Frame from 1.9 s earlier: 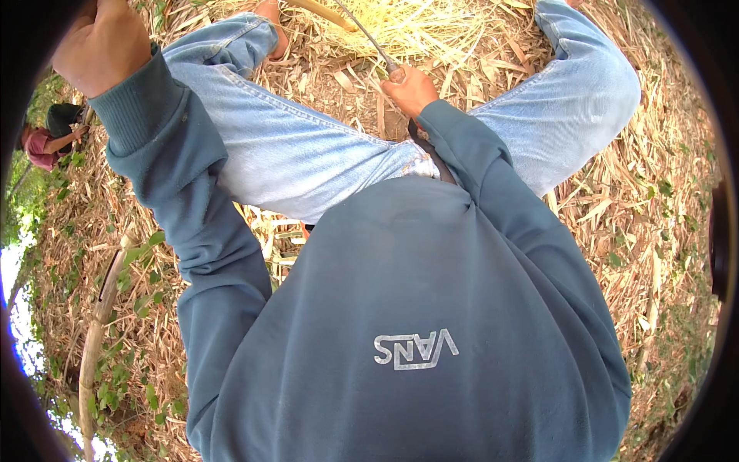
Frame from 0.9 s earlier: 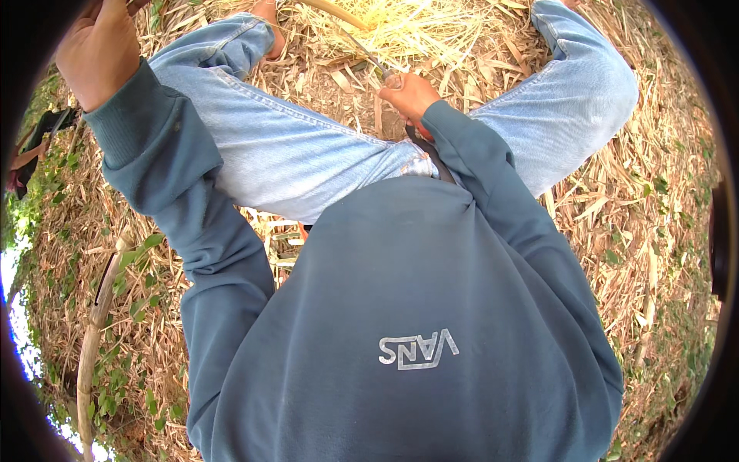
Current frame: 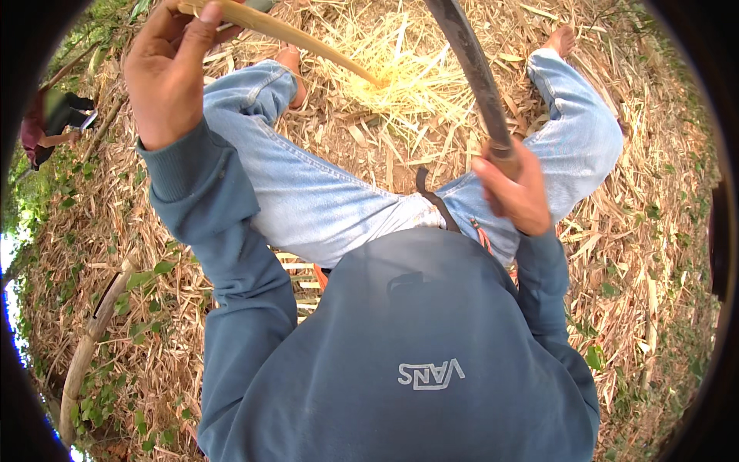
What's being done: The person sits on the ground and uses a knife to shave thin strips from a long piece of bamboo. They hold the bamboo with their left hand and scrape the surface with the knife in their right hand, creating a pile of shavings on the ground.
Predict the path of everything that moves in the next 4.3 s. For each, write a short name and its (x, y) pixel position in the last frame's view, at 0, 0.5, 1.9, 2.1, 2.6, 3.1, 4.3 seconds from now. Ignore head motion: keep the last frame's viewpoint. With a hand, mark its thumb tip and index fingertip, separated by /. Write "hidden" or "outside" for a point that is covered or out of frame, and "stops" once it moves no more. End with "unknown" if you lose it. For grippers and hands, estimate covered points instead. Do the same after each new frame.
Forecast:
long thin bamboo strip: (283, 32) (278, 54) (298, 49) (299, 53) (293, 48) (293, 52) (292, 45)
long knife with wooden handle: (476, 69) (353, 94) (379, 89) (353, 119) (404, 113) (364, 101) (404, 108)
left hand: (208, 5)/outside (197, 56)/(201, 45) (216, 67)/(216, 53) (216, 71)/(216, 55) (206, 57)/(206, 46) (209, 70)/(216, 54) (196, 51)/(199, 42)
right hand: (475, 161)/(483, 159) (386, 152)/(395, 149) (398, 144)/(401, 140) (397, 161)/(400, 159) (418, 144)/(422, 153) (398, 150)/(404, 149) (418, 142)/(422, 150)

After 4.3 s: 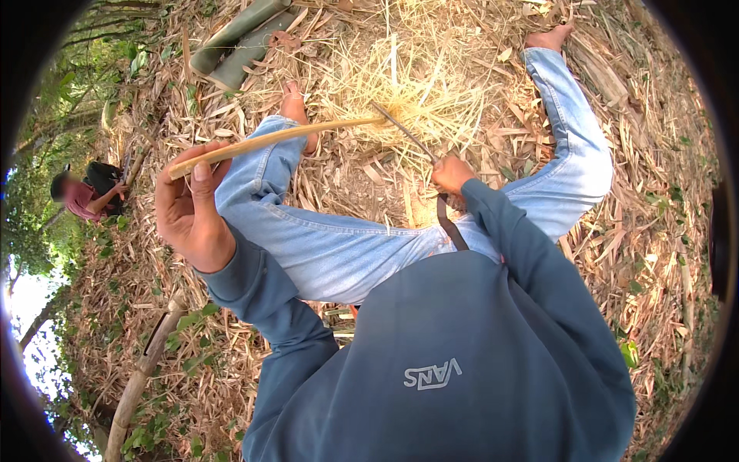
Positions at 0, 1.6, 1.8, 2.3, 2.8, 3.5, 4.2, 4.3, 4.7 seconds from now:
long thin bamboo strip: (279, 135) (276, 138) (274, 145) (271, 145) (275, 144) (245, 153) (230, 159) (242, 128) (377, 100)
long knife with wooden handle: (411, 137) (410, 137) (369, 159) (371, 144) (381, 151) (412, 140) (406, 149) stops
left hand: (195, 165)/(195, 149) (181, 164)/(176, 157) (182, 168)/(178, 169) (185, 167)/(182, 170) (187, 164)/(183, 167) (130, 219)/(124, 207) (71, 187)/(66, 133) (89, 153)/(102, 91) (401, 168)/(411, 150)
right hand: (431, 170)/(436, 176) (429, 167)/(436, 173) (400, 196)/(404, 188) (406, 192)/(410, 186) (424, 184)/(427, 182) (431, 170)/(440, 175) (404, 182)/(403, 186) (414, 183)/(413, 189) (410, 170)/(409, 183)

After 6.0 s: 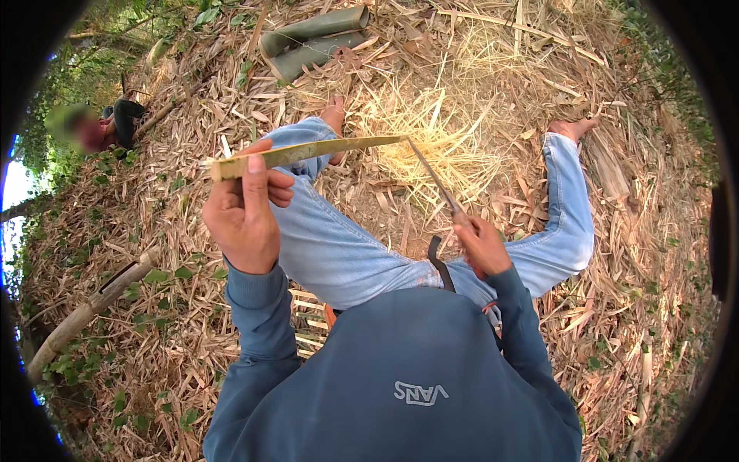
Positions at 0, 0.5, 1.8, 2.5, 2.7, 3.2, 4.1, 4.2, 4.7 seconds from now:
long thin bamboo strip: (314, 149) (327, 130) (333, 158) (330, 158) (333, 157) (335, 153) stops
long knife with wooden handle: (441, 188) (430, 163) (363, 184) (390, 171) (400, 180) (423, 182) (404, 187) (412, 174) (421, 190)
left hand: (255, 158)/(267, 143) (264, 120)/(258, 120) (250, 173)/(247, 176) (245, 172)/(241, 176) (246, 174)/(242, 176) (243, 169)/(239, 169) (250, 179)/(248, 160) (249, 177)/(248, 159) (249, 169)/(246, 155)
right hand: (457, 226)/(460, 231) (440, 241)/(449, 223) (396, 238)/(404, 228) (417, 220)/(422, 212) (421, 217)/(425, 213) (440, 210)/(442, 205) (418, 224)/(421, 219) (424, 215)/(428, 212) (434, 209)/(435, 208)

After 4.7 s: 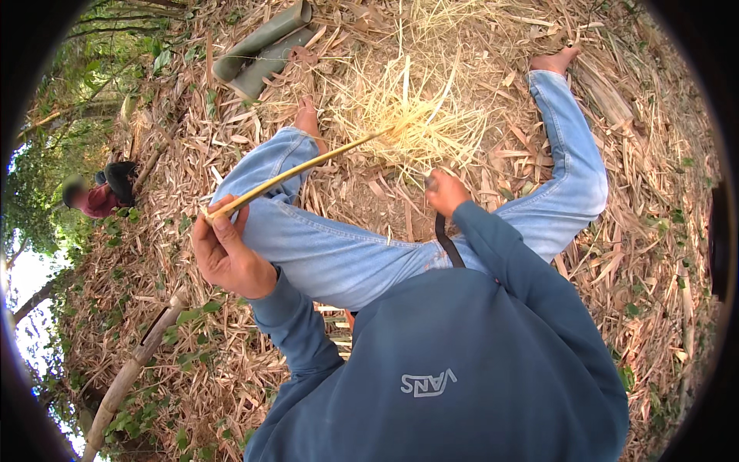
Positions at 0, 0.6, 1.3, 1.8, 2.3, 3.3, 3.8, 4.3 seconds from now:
long thin bamboo strip: (300, 169) (302, 176) (297, 183) (299, 187) (302, 180) (300, 182) (299, 186) (302, 180)
long knife with wooden handle: (413, 167) (388, 171) (410, 160) (387, 169) (418, 159) (415, 171) (403, 170) (392, 172)
left hand: (216, 215)/(212, 201) (226, 230)/(225, 211) (214, 234)/(215, 206) (223, 236)/(227, 219) (212, 228)/(228, 213) (215, 221)/(231, 212) (228, 225)/(235, 215) (225, 221)/(234, 209)
right hand: (431, 184)/(433, 182) (415, 203)/(417, 194) (427, 192)/(432, 187) (417, 203)/(420, 197) (429, 192)/(434, 189) (428, 196)/(431, 191) (419, 199)/(423, 193) (416, 196)/(421, 190)

